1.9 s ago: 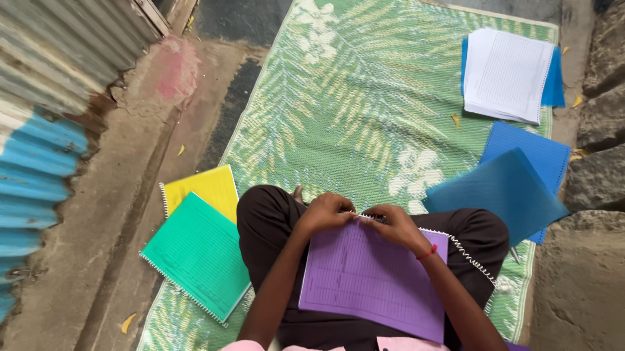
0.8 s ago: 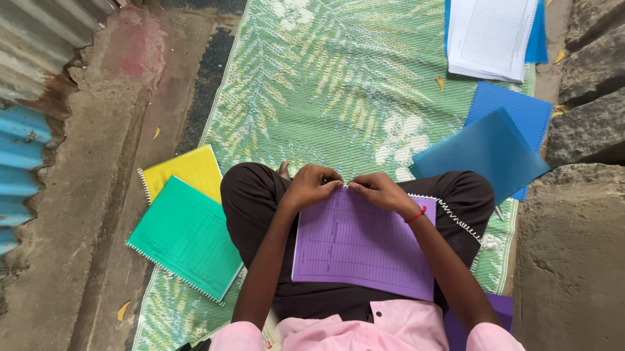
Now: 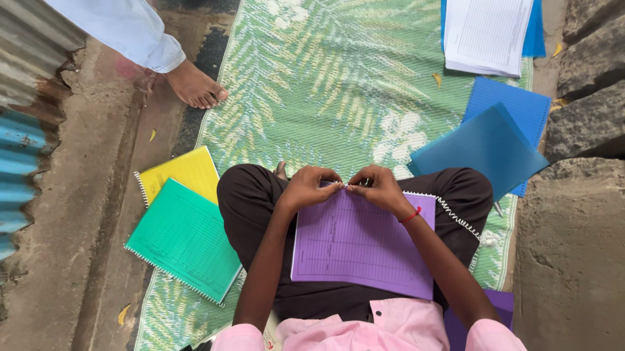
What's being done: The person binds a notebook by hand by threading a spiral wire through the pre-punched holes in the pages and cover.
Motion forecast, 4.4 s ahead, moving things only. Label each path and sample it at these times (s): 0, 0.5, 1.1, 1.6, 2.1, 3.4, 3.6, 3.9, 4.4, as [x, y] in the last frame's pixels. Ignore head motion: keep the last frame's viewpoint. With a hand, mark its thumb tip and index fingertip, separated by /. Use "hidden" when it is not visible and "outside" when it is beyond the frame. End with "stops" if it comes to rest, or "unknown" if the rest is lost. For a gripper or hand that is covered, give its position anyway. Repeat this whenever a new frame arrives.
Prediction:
purple notebook: [363, 240] [362, 236] [362, 222] [357, 223] [355, 229] stops
white spiral binding coil: [434, 197] [440, 197] [419, 183] [407, 187] [434, 192] [430, 190] stops
left hand: [341, 186]/[340, 181] [336, 181]/[339, 176] [328, 173]/[335, 166] [380, 189]/[378, 174] [397, 189]/[392, 186] [370, 184]/[370, 182] stops
right hand: [349, 189]/[351, 183] [379, 187]/[378, 183] [425, 187]/[420, 184] [408, 189]/[408, 184] [442, 199]/[440, 191] [438, 194]/[437, 184] [439, 192]/[439, 185] [439, 192]/[440, 186] [428, 198]/[429, 183]

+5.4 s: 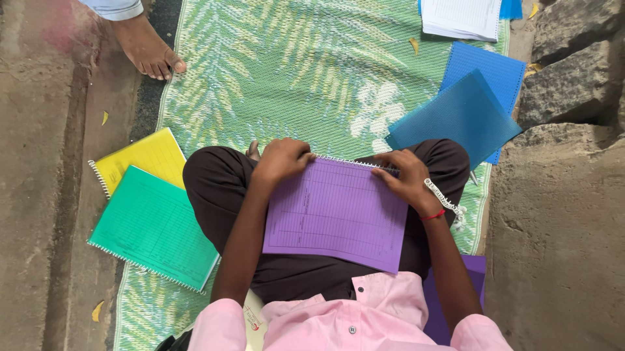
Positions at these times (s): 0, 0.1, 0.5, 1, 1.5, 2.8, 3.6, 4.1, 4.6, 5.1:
white spiral binding coil: [377, 167] [367, 165] [377, 169] [416, 177] [418, 175] [423, 176] [421, 177] [421, 181] [425, 183] [429, 187]
left hand: [315, 157]/[309, 157] [313, 157]/[312, 157] [318, 157]/[318, 154] [325, 158]/[324, 151] [328, 158]/[329, 147] [325, 161]/[325, 157] [328, 163]/[324, 157] [326, 165]/[325, 159] stops
right hand: [373, 172]/[376, 160] [370, 166]/[370, 163] [363, 170]/[368, 153] [358, 165]/[360, 155] [344, 164]/[349, 159] [335, 164]/[336, 157] [339, 166]/[341, 160] [356, 172]/[355, 165] [363, 173]/[362, 167] [361, 172]/[358, 167]

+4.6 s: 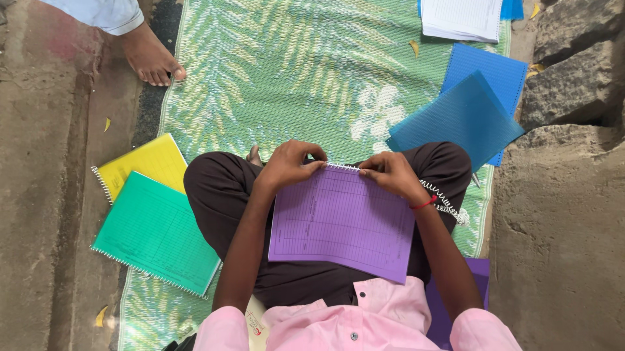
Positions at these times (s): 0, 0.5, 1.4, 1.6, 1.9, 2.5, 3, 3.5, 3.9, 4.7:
white spiral binding coil: [423, 183] [427, 188] [419, 183] [417, 181] [416, 182] [420, 184] [367, 170] [374, 172] [383, 172] [376, 168]
left hand: [324, 166]/[323, 161] [325, 167]/[325, 164] [331, 172]/[330, 165] [338, 169]/[335, 164] [336, 172]/[337, 166] [336, 176]/[336, 165] [344, 166]/[343, 163] [349, 171]/[344, 164] [349, 169]/[348, 165] [351, 171]/[350, 165]
right hand: [362, 174]/[361, 168] [360, 173]/[357, 168] [350, 174]/[350, 169] [346, 175]/[349, 170] [342, 173]/[346, 170] [354, 176]/[355, 169] [372, 174]/[372, 167] [377, 178]/[382, 171] [385, 177]/[388, 171] [380, 172]/[382, 168]

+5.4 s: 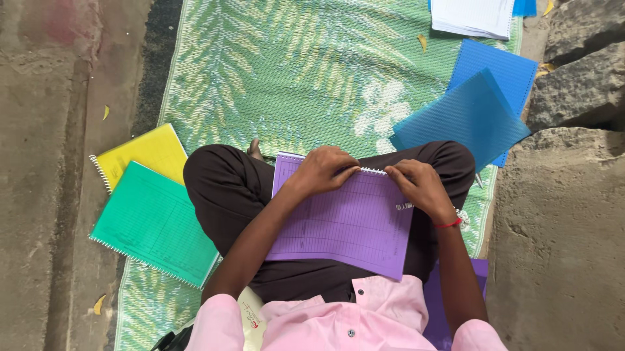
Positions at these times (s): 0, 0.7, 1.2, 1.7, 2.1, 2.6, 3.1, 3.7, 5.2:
white spiral binding coil: [381, 172] [374, 171] [373, 169] [426, 180] stops
left hand: [356, 171]/[356, 167] [355, 172]/[358, 166] [350, 165]/[347, 164] [329, 160]/[323, 159] [326, 161]/[321, 159] [325, 161]/[325, 157] stops
right hand: [386, 171]/[388, 172] [378, 176]/[383, 168] [370, 176]/[374, 166] [368, 170]/[368, 162] [363, 173]/[365, 164] [352, 169]/[351, 162] [345, 165]/[345, 161] [339, 164]/[344, 159] [348, 165]/[347, 160]

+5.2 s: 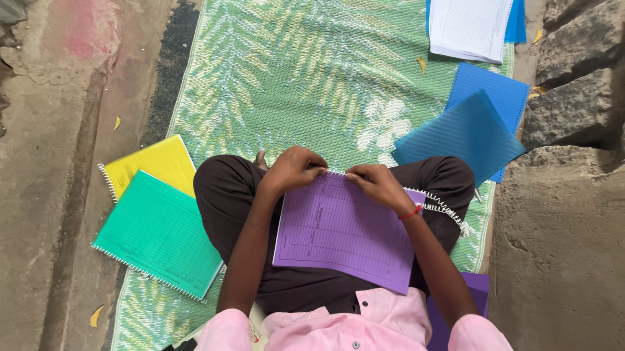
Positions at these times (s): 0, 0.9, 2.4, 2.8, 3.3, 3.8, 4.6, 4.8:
white spiral binding coil: [424, 192] [422, 196] [421, 198] [426, 199] [426, 208] [430, 205] [426, 187] [426, 187]
left hand: [326, 171]/[326, 167] [326, 178]/[326, 174] [316, 179]/[330, 174] [314, 179]/[330, 173] [313, 177]/[329, 172] [312, 176]/[331, 171] [315, 171]/[333, 167] [314, 171]/[332, 168]
right hand: [345, 177]/[345, 172] [360, 186]/[365, 181] [456, 221]/[460, 206] [499, 222]/[511, 211] [502, 233]/[515, 217] [514, 234]/[533, 214] [469, 227]/[487, 218] [501, 249]/[496, 248]

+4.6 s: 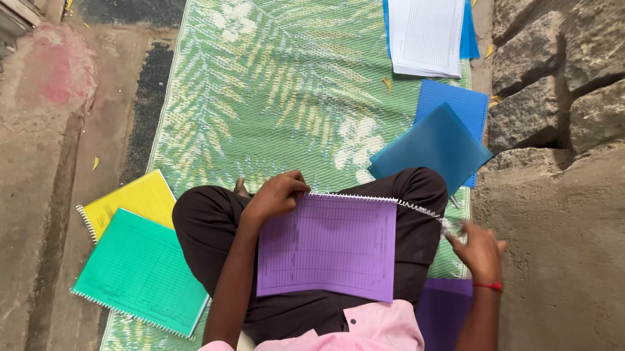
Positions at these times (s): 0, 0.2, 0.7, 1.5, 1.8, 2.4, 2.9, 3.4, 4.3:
white spiral binding coil: [398, 202] [399, 202] [408, 215] [401, 200] [397, 204] [357, 201] [392, 205] [392, 205] [399, 206]
left hand: [293, 195]/[309, 190] [292, 196]/[309, 191] [294, 195]/[311, 190] [294, 195]/[310, 190] [295, 196]/[310, 191] [308, 199]/[312, 194] [311, 199]/[312, 193] [317, 196]/[317, 194] [312, 198]/[313, 196]
right hand: [445, 236]/[460, 227] [477, 255]/[474, 255] [584, 271]/[583, 255] [446, 219]/[457, 202] [410, 220]/[418, 202] [366, 203]/[364, 197] [340, 202]/[339, 194] [330, 201]/[331, 196] [323, 201]/[324, 194]

